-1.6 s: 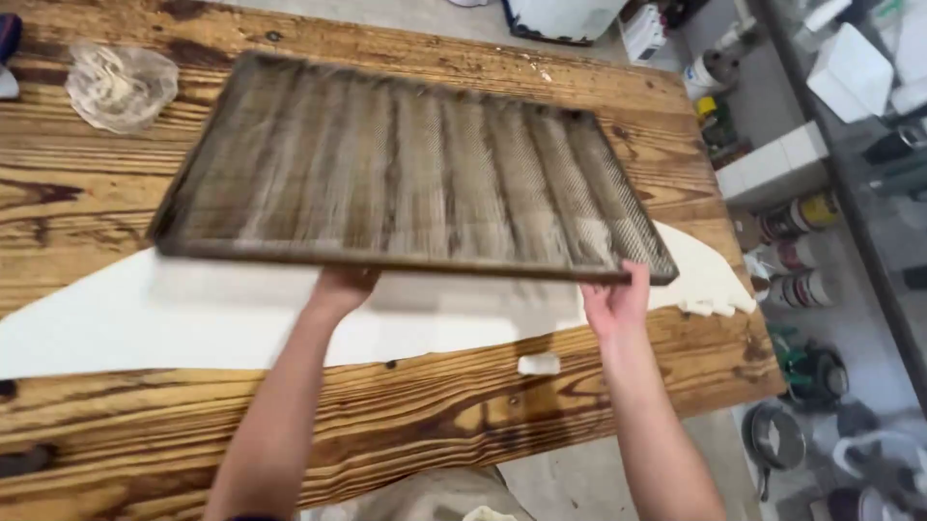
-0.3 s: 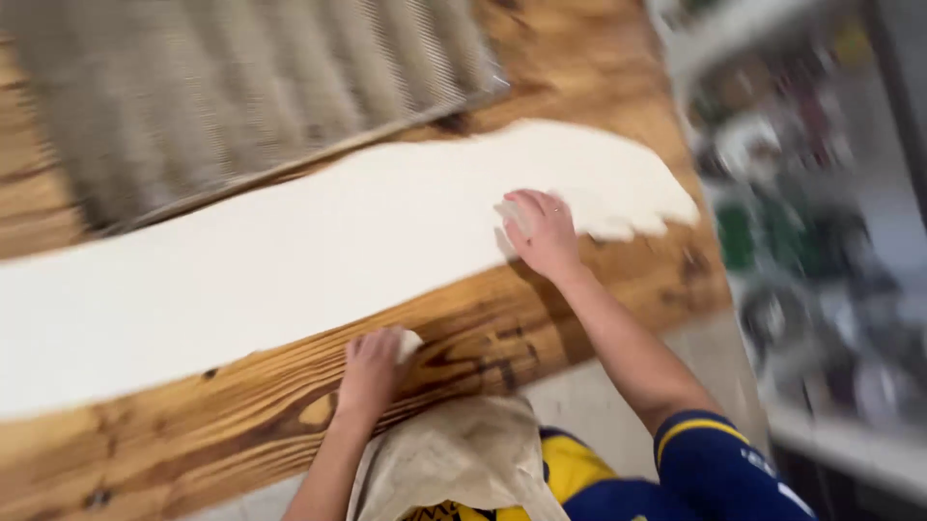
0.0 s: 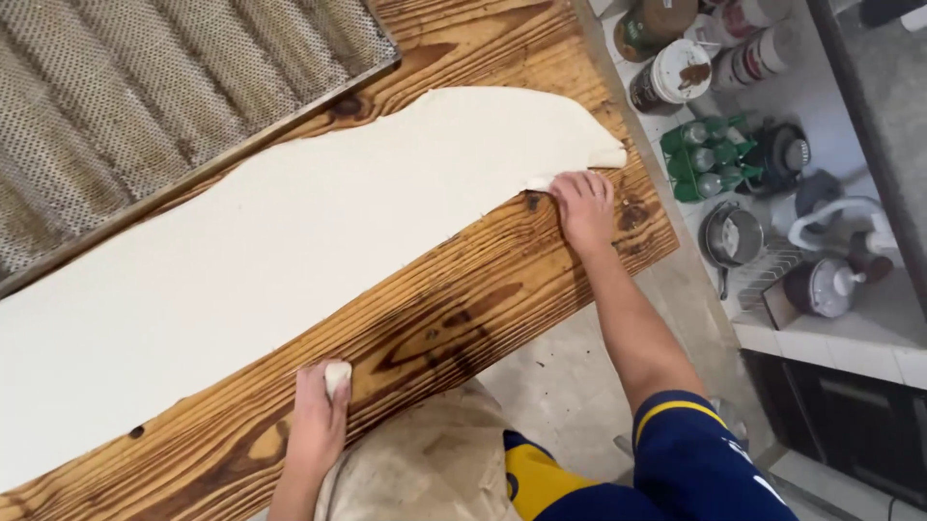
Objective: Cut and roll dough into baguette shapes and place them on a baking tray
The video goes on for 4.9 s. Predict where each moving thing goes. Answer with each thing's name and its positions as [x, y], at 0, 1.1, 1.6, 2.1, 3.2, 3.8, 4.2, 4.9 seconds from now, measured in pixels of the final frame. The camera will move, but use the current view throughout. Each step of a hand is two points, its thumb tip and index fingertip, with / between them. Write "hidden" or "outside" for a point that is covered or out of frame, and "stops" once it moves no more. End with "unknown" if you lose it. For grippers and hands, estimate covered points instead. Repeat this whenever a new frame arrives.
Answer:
small dough chunk: [338, 376] [277, 451] [248, 455] [187, 518] hidden hidden hidden hidden
bunch of dough scraps: [558, 179] [569, 183] [541, 187] [332, 357] hidden hidden hidden hidden
left hand: [342, 383]/[340, 363] [264, 449]/[271, 433] [236, 458]/[259, 434] [221, 468]/[236, 437] outside outside outside outside
right hand: [552, 193]/[551, 190] [597, 182]/[589, 173] [531, 204]/[532, 177] [353, 337]/[351, 317] outside outside outside outside

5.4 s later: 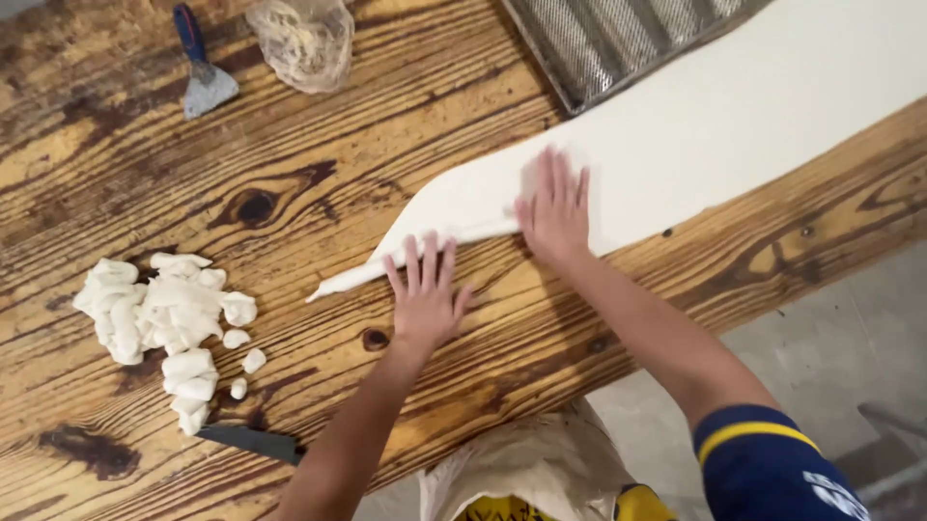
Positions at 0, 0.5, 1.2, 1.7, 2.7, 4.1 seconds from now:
left hand: [475, 288]/[457, 241] [546, 264]/[541, 220] [636, 230]/[623, 188] [665, 199]/[656, 156] [770, 174]/[763, 131] outside
right hand: [513, 215]/[525, 169] [571, 237]/[578, 193] [645, 201]/[647, 159] [695, 142]/[696, 95] [773, 148]/[765, 109] outside

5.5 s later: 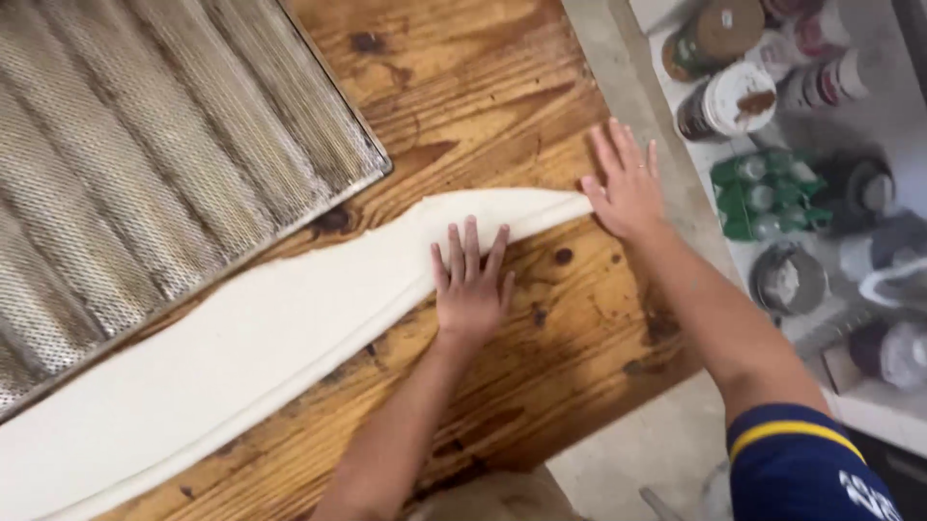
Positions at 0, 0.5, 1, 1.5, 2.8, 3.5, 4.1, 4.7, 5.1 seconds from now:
black kitchen knife: outside outside outside outside outside outside outside [112, 492] [346, 342]
left hand: [515, 279]/[507, 230] [451, 321]/[433, 273] [342, 378]/[310, 339] outside outside outside outside outside [262, 440]/[208, 418]
right hand: [582, 190]/[591, 138] [532, 253]/[525, 218] [407, 327]/[409, 279] [235, 483]/[206, 441] outside outside outside [170, 451]/[115, 485] [404, 305]/[357, 331]

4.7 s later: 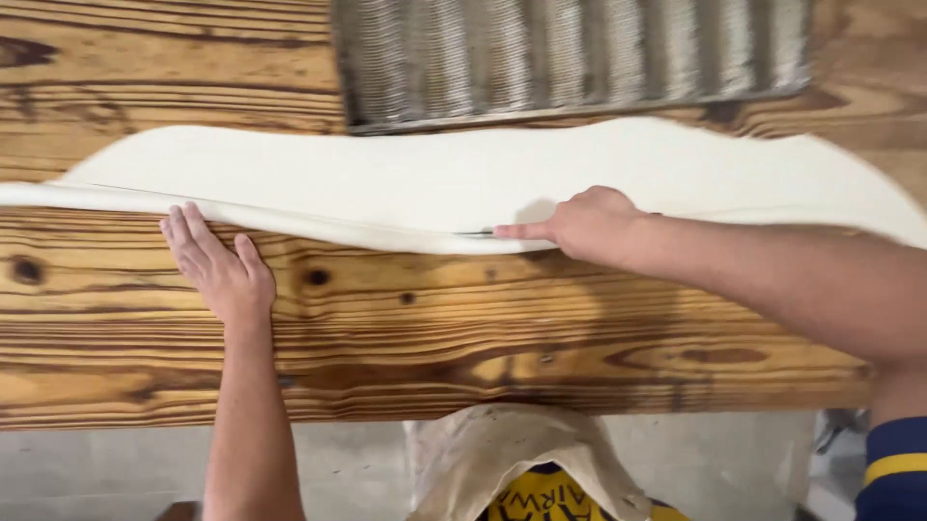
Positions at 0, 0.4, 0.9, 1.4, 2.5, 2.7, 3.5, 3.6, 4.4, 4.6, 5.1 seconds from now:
black kitchen knife: [490, 232] [868, 211] outside outside [921, 328] [828, 358] [745, 341] [796, 318] outside outside [883, 287]
stubby dough end piece: hidden hidden hidden outside [776, 465] [597, 463] hidden hidden hidden hidden hidden
left hand: [241, 232]/[189, 203] [576, 261]/[562, 217] [868, 291]/[882, 251] [918, 247]/outside [724, 470]/[727, 437] [571, 421]/[576, 425] [511, 325]/[478, 298] [555, 326]/[542, 288] [800, 205]/[763, 171] [793, 207]/[761, 172] [618, 326]/[622, 310]
right hand: [582, 219]/[497, 227] [821, 201]/[750, 205] outside outside [804, 336]/[802, 290] [738, 323]/[742, 268] [706, 350]/[705, 311] [741, 328]/[750, 289] [885, 223]/[883, 206] [893, 224]/[891, 206] [770, 306]/[766, 250]

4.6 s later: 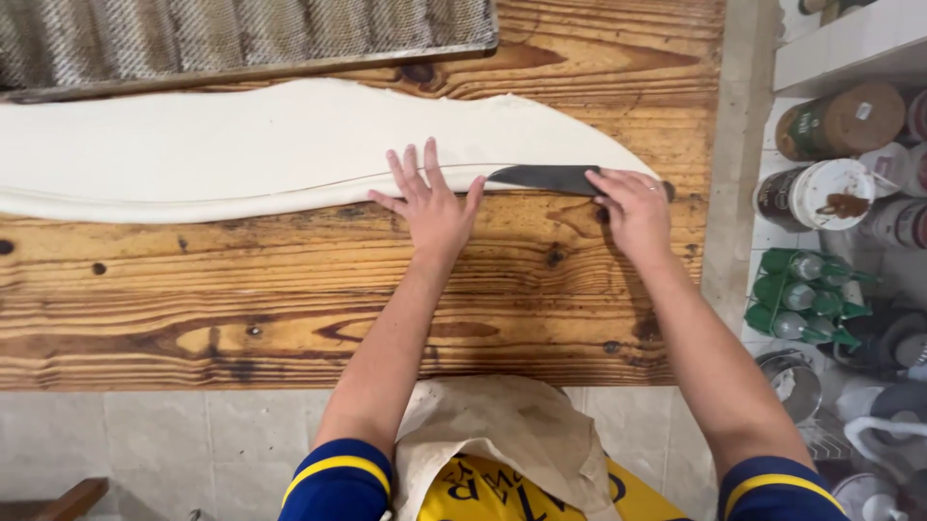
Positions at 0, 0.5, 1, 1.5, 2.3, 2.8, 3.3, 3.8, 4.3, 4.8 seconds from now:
black kitchen knife: [562, 179] [390, 235] [329, 283] [279, 200] [89, 280] outside outside outside outside outside
left hand: [480, 180]/[428, 143] [295, 305]/[293, 287] [192, 324]/[198, 314] [141, 249]/[100, 223] outside outside outside outside outside outside
right hand: [595, 198]/[587, 178] [385, 280]/[380, 221] [299, 334]/[297, 276] [274, 225]/[254, 196] [3, 315]/[48, 283] outside outside outside outside outside

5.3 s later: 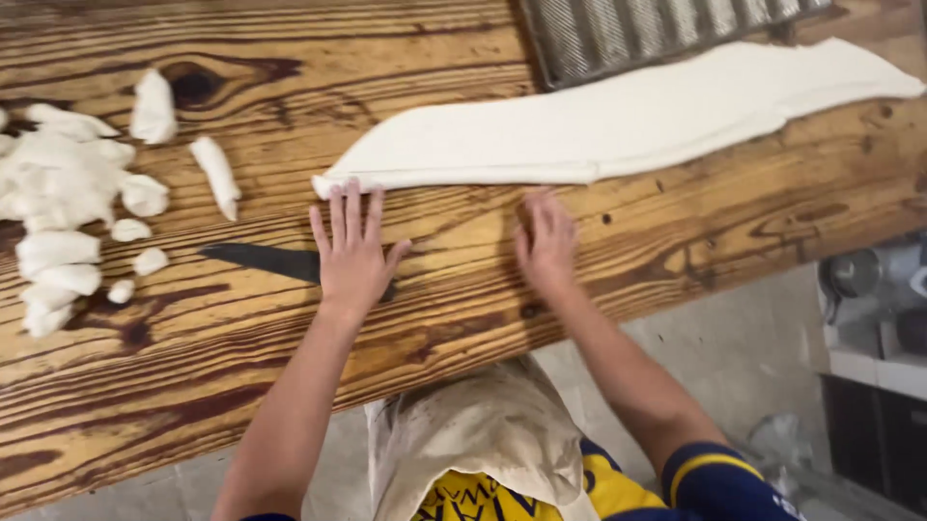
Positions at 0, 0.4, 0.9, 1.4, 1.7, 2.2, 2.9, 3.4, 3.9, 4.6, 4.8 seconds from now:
black kitchen knife: [290, 262] [290, 262] [290, 262] [290, 262] [290, 262] [290, 262] [290, 262] [290, 262] [304, 267] [311, 286] [449, 291]
rolled dough rope: [456, 177] [474, 165] [585, 263] [581, 269] [568, 232] [578, 234] [553, 226] [556, 292] [605, 304] [557, 282] [550, 275]
left hand: [405, 241]/[376, 190] [386, 179]/[374, 156] [515, 282]/[503, 250] [583, 317]/[564, 275] [601, 218]/[577, 177] [564, 229]/[546, 189] [495, 210]/[461, 178] [468, 326]/[441, 308] [488, 345]/[473, 322] [572, 312]/[568, 268] [610, 314]/[622, 282]
right hand: [511, 236]/[518, 200] [549, 177]/[544, 159] [634, 253]/[624, 220] [615, 298]/[596, 269] [585, 216]/[573, 179] [619, 203]/[615, 163] [631, 171]/[643, 129] [633, 252]/[621, 221] [367, 302]/[353, 257] [375, 309]/[370, 283] [538, 325]/[514, 301]

